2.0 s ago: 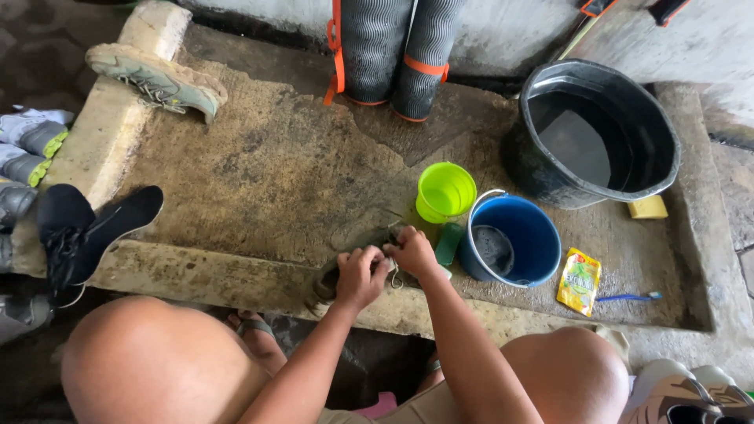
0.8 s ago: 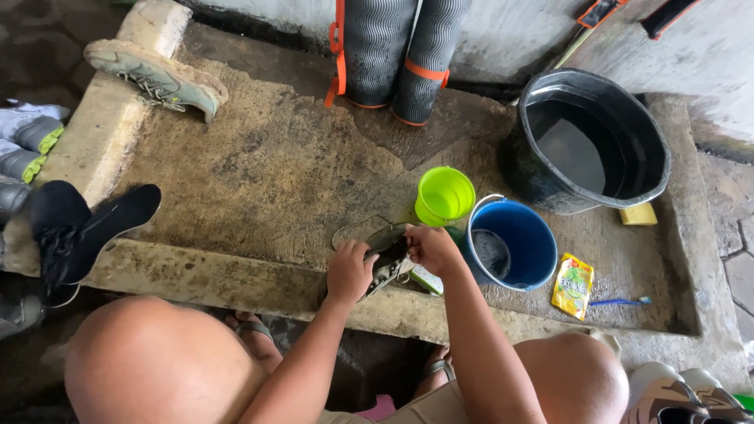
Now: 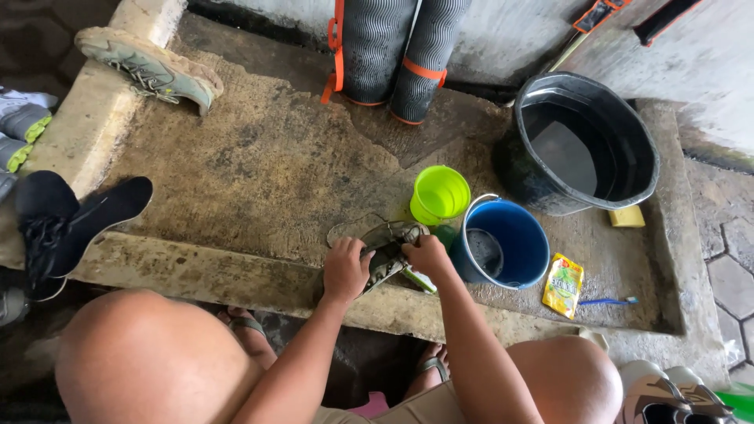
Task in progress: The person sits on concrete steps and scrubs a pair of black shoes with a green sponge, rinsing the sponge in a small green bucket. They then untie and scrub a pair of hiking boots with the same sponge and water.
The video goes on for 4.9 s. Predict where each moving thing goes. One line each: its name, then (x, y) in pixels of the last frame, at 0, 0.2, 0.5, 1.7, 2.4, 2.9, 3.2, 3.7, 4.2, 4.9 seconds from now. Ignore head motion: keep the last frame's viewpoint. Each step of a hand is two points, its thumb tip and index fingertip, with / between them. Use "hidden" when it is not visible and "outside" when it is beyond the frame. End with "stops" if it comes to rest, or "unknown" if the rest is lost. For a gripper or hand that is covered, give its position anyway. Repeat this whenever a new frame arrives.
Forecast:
olive shoelace: (397, 241) (411, 227) (405, 232) (403, 227) (404, 213) (412, 224) (393, 212) (397, 214) (426, 218) (394, 219)
right hand: (404, 244)/(411, 255) (433, 217)/(426, 235) (403, 244)/(410, 256) (408, 224)/(407, 214) (410, 240)/(413, 223) (442, 225)/(448, 223) (395, 237)/(397, 231) (411, 227)/(415, 212) (462, 219)/(467, 223) (402, 240)/(406, 234)

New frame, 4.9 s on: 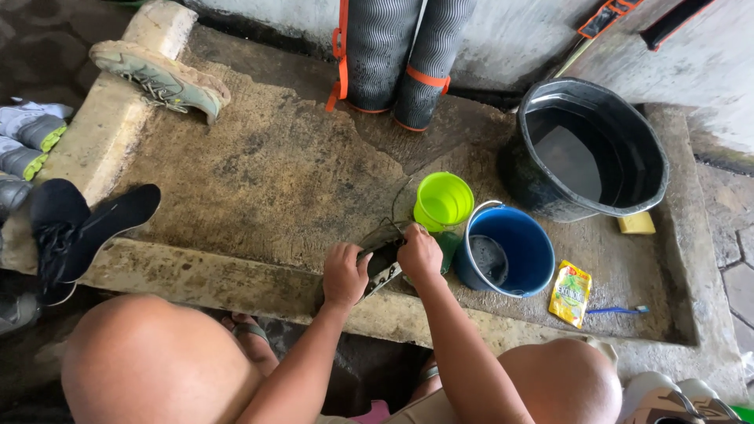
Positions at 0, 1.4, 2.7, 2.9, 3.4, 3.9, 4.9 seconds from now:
olive shoelace: (396, 226) (419, 240) (396, 229) (397, 231) (388, 232) (413, 247) (404, 248)
right hand: (405, 247)/(409, 241) (445, 236)/(447, 224) (402, 239)/(409, 239) (405, 242)/(414, 243) (399, 242)/(404, 239) (438, 232)/(444, 224) (406, 240)/(407, 231)

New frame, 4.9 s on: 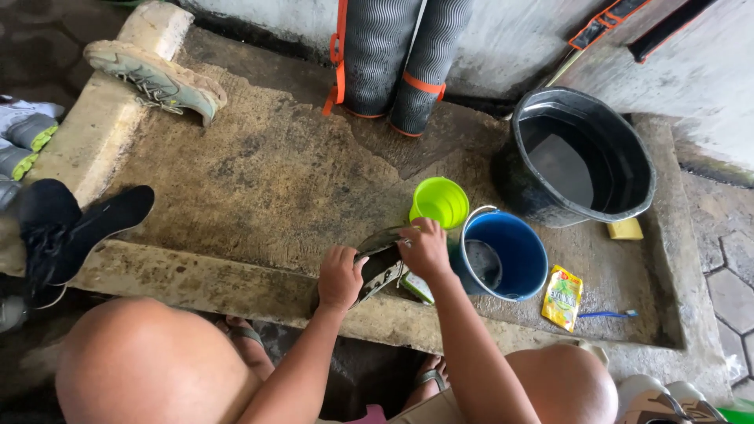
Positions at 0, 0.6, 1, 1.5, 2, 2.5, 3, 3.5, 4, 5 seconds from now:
olive shoelace: (401, 250) (403, 260) (400, 262) (410, 249) (396, 251) (403, 243) (395, 249) (424, 225) (415, 234) (431, 227)
right hand: (403, 242)/(404, 233) (411, 247)/(412, 244) (402, 249)/(404, 250) (436, 236)/(437, 235) (401, 244)/(408, 242) (420, 231)/(432, 232) (399, 237)/(408, 255) (454, 204)/(448, 214) (432, 220)/(429, 228) (425, 232)/(436, 235)

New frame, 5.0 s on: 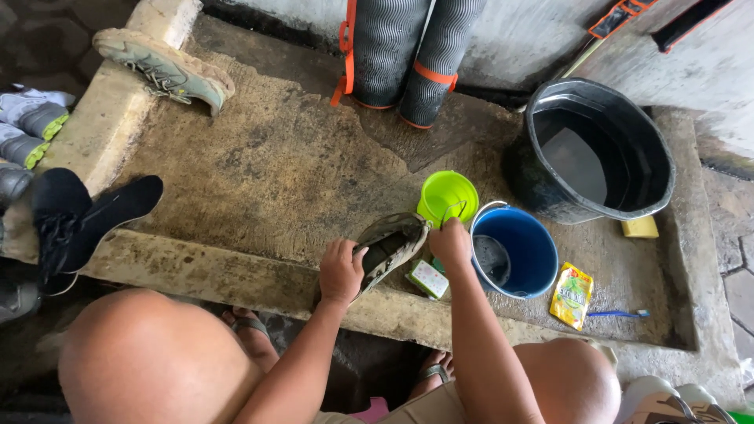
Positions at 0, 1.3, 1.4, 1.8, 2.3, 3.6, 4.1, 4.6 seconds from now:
olive shoelace: (438, 224) (414, 225) (425, 218) (419, 225) (449, 209) (458, 231) (472, 221) (467, 225)
right hand: (432, 229)/(443, 232) (417, 226)/(416, 227) (444, 212)/(441, 214) (430, 228)/(429, 205) (489, 192)/(486, 197) (409, 235)/(402, 224) (564, 173)/(564, 176) (411, 232)/(409, 234)

